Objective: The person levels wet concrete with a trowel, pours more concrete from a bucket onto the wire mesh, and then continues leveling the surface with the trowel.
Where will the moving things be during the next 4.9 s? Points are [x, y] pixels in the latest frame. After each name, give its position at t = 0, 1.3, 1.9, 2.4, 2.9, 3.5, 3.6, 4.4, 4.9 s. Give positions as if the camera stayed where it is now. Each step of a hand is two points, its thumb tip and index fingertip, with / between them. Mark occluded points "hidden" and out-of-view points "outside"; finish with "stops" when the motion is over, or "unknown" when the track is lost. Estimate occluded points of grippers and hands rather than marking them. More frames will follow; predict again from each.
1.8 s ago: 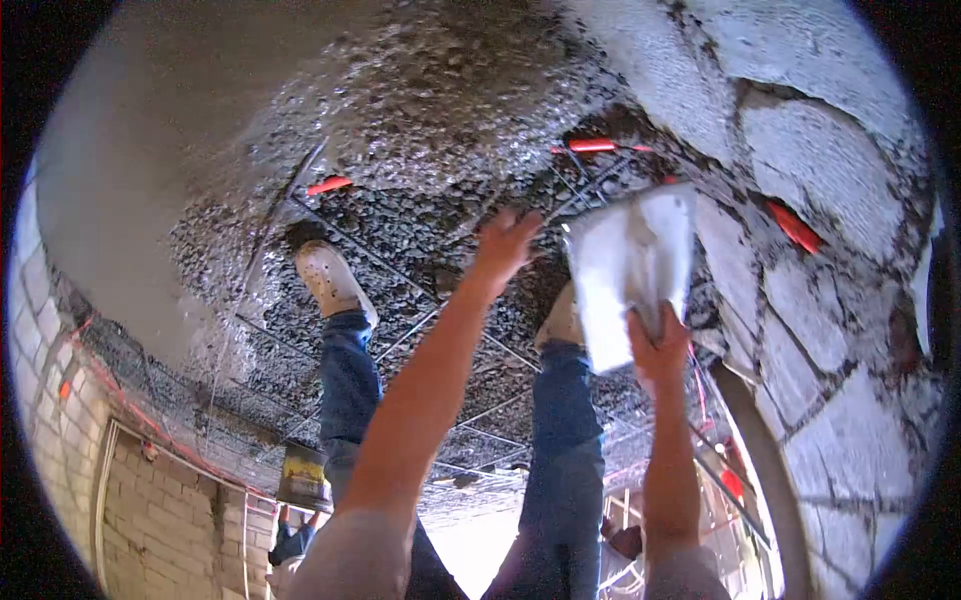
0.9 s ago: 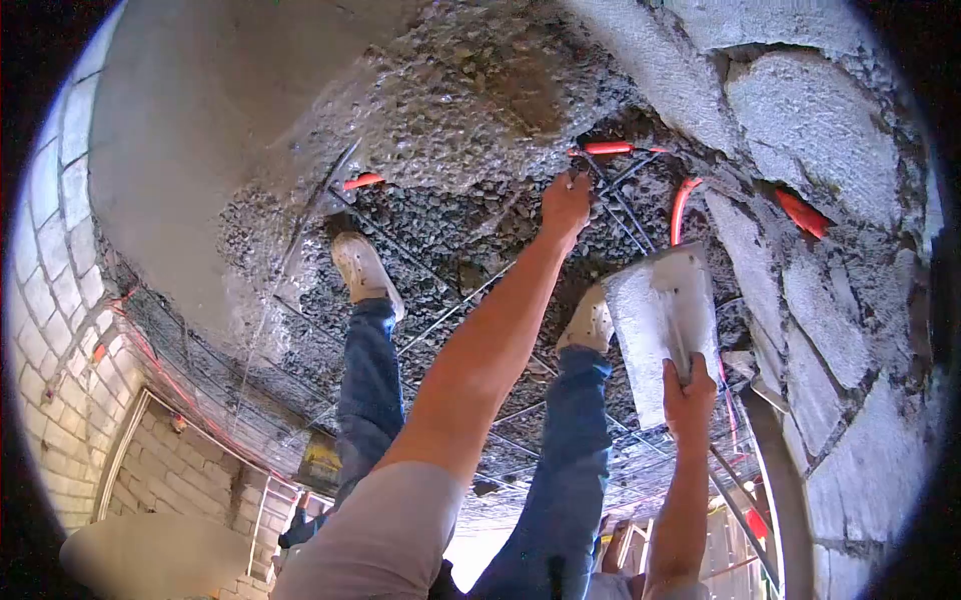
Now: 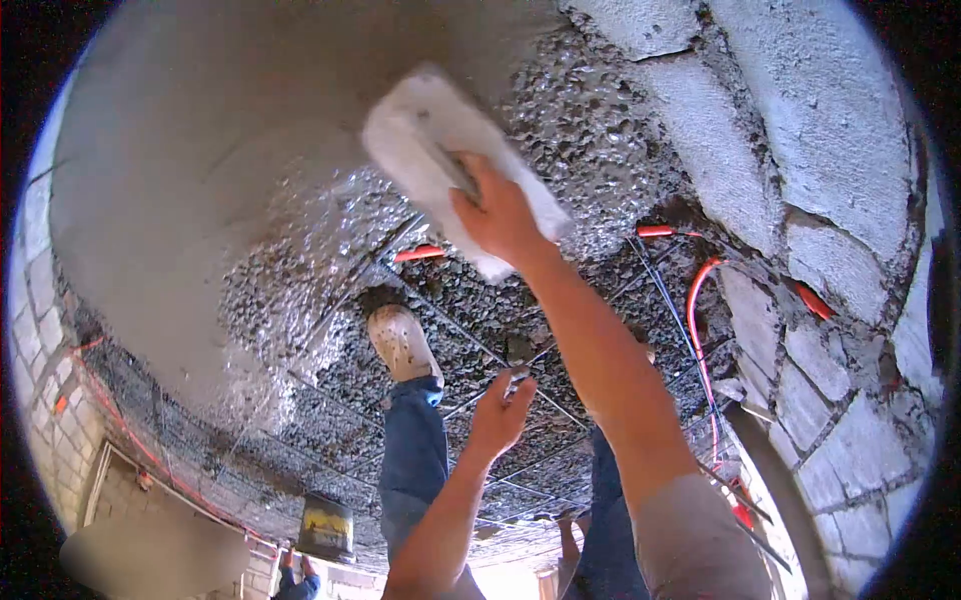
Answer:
rectangular metal trowel: [458, 168] [565, 91] [511, 48] [456, 18] [544, 76] [618, 191] [625, 212] [562, 89] [506, 39]
small gray stone: [518, 374] [487, 335] [478, 328] [467, 322] [481, 324] [488, 332] [488, 329] [479, 326] [459, 323]
left hand: [531, 385]/[524, 375] [497, 343]/[493, 335] [491, 335]/[487, 327] [479, 330]/[477, 320] [492, 335]/[490, 328] [499, 341]/[495, 333] [499, 340]/[494, 333] [491, 336]/[486, 327] [470, 333]/[468, 322]
right hand: [462, 196]/[469, 159] [573, 103]/[586, 83] [511, 45]/[526, 30] [446, 6]/outside [543, 73]/[559, 56] [620, 207]/[634, 187] [629, 224]/[645, 207] [563, 91]/[579, 73] [504, 31]/[525, 16]

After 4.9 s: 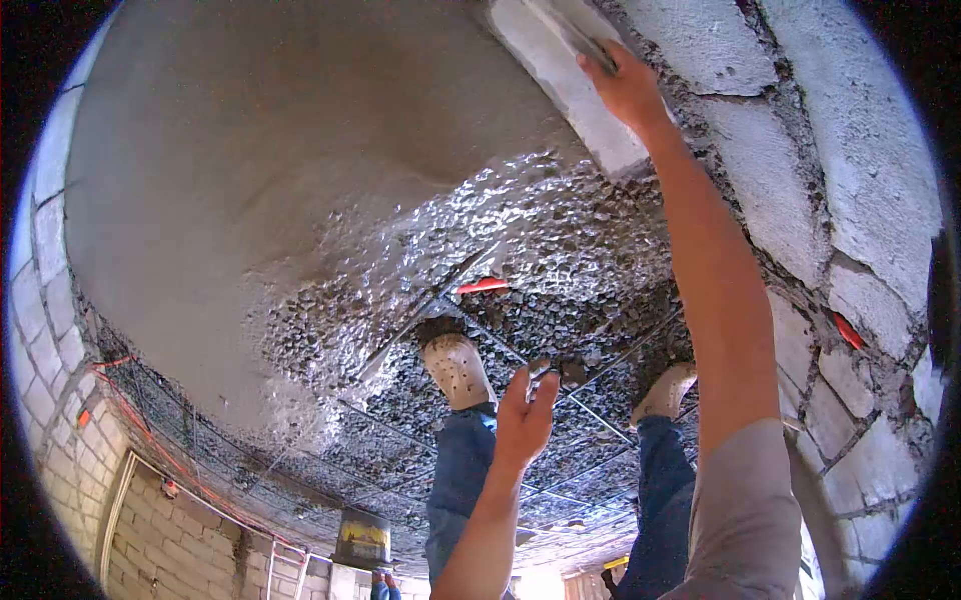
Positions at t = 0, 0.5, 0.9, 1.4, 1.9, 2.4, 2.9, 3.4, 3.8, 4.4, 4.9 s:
rectangular metal trowel: [578, 67] [458, 187] [449, 133] [377, 66] [519, 82] [625, 232] [525, 55] [526, 19] [403, 47] [301, 309] [521, 122]
small gray stone: [539, 367] [540, 364] [541, 369] [498, 360] [472, 355] [470, 360] [469, 359] [466, 355] [475, 358] [499, 367] [518, 374]
left hand: [552, 378]/[546, 365] [553, 377]/[547, 363] [555, 381]/[546, 367] [513, 373]/[512, 357] [481, 364]/[482, 352] [478, 369]/[479, 358] [476, 367]/[479, 358] [479, 364]/[477, 353] [485, 367]/[481, 353] [484, 385]/[476, 367] [532, 384]/[522, 369]
right hand: [578, 60]/[595, 42] [454, 213]/[440, 186] [456, 158]/[444, 114] [361, 65]/[381, 27] [513, 73]/[560, 61] [631, 221]/[655, 225] [533, 52]/[548, 32] [520, 8]/outside [389, 33]/[408, 11] [296, 330]/[286, 313] [527, 132]/[533, 100]

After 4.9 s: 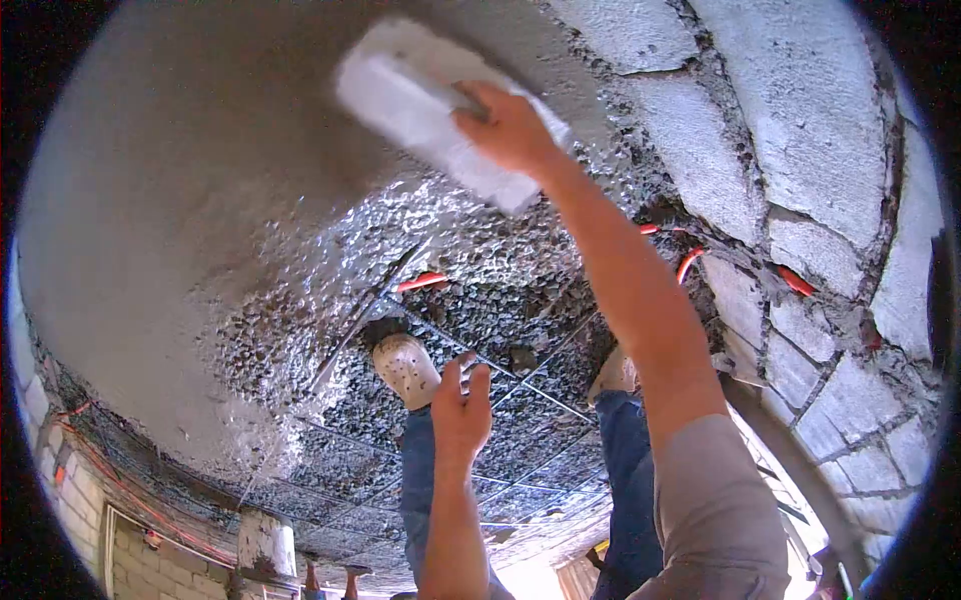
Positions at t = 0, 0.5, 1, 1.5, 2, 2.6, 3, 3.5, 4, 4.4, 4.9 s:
rectangular metal trowel: [447, 112] [521, 91] [375, 258] [411, 168] [404, 57] [444, 73] [547, 159] [628, 278] [587, 305] [664, 312] [765, 381]
small gray stone: [467, 360] [487, 360] [487, 360] [490, 360] [475, 359] [491, 367] [501, 372] [513, 379] [511, 380] [495, 378] [511, 412]
left hand: [482, 367]/[470, 355] [504, 369]/[492, 362] [502, 370]/[491, 364] [508, 368]/[494, 359] [490, 367]/[479, 360] [486, 372]/[475, 360] [515, 382]/[500, 374] [524, 389]/[508, 381] [523, 388]/[507, 383] [507, 384]/[494, 378] [520, 416]/[505, 409]
right hand: [453, 120]/[458, 91] [524, 81]/[530, 64] [371, 271]/[355, 245] [405, 195]/[411, 154] [380, 64]/[421, 39] [426, 64]/[473, 54] [537, 160]/[567, 152] [629, 288]/[642, 280] [589, 328]/[596, 306] [661, 338]/[666, 313] [756, 390]/[756, 367]

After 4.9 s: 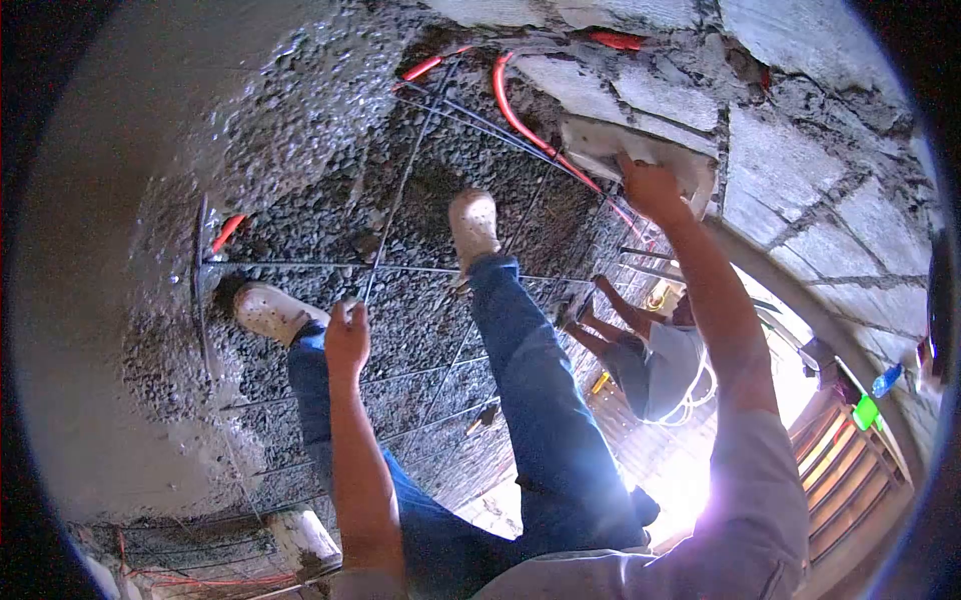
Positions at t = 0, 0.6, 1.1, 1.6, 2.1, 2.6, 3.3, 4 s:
rectangular metal trowel: [638, 165] [607, 144] [580, 134] [575, 128] stops
small gray stone: [350, 304] [420, 242] [436, 279] [439, 300] [441, 316] [453, 343] hidden hidden
left hand: [356, 304]/[347, 303] [433, 241]/[414, 241] [448, 279]/[433, 278] [432, 335]/[422, 333] [451, 316]/[442, 316] [461, 343]/[456, 341] [504, 496]/[503, 488] [535, 522]/[538, 510]
right hand: [630, 178]/[620, 153] [594, 160]/[594, 155] [580, 150]/[567, 139] [577, 143]/[565, 134] [475, 150]/[478, 114] [482, 215]/[471, 178] [686, 312]/[688, 278] [537, 350]/[505, 363]

